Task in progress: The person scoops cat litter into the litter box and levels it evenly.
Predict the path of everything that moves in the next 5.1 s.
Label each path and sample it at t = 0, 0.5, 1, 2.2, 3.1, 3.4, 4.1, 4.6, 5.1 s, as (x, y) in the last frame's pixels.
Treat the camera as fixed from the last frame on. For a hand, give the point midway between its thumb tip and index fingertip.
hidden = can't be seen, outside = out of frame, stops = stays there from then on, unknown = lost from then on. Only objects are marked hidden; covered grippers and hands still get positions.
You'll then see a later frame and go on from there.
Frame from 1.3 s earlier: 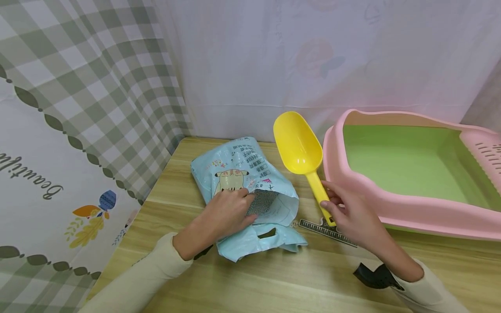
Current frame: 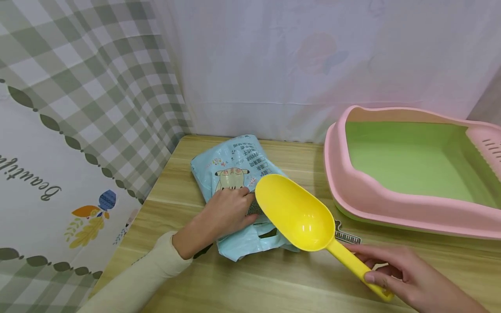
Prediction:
yellow plastic scoop: (309, 226) (313, 242) (305, 231) (293, 223) (278, 213) (278, 213) (271, 204) (278, 208) (286, 218)
right hand: (356, 265) (361, 279) (342, 263) (320, 239) (294, 228) (294, 231) (286, 216) (297, 227) (304, 243)

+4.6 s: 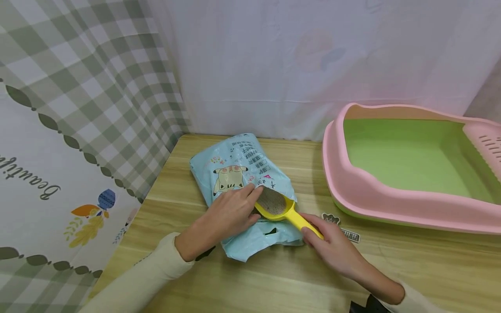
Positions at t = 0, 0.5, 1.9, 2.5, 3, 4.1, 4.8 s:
yellow plastic scoop: (277, 205) (285, 215) (299, 232) (305, 238) (311, 244) (342, 219) (366, 185)
right hand: (296, 224) (303, 239) (328, 267) (338, 275) (345, 282) (389, 261) (416, 221)

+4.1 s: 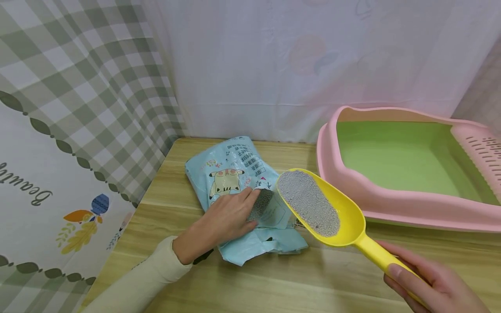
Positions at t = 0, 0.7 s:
yellow plastic scoop: (337, 219) (359, 185)
right hand: (383, 260) (408, 220)

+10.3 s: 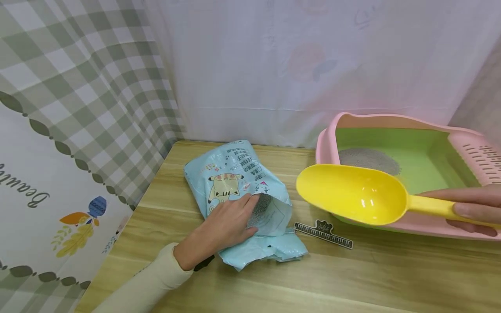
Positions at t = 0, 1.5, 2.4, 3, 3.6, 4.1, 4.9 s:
yellow plastic scoop: (376, 198) (296, 231) (273, 218) (268, 212) (269, 211) (271, 215) (282, 225)
right hand: (430, 204) (325, 248) (290, 232) (279, 224) (285, 229) (291, 233) (308, 249)

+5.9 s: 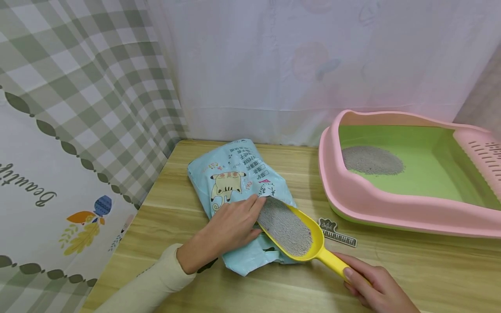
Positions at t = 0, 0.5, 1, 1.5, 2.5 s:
yellow plastic scoop: (300, 237) (308, 242) (313, 249) (321, 250) (346, 222)
right hand: (336, 268) (348, 273) (358, 279) (373, 278) (405, 252)

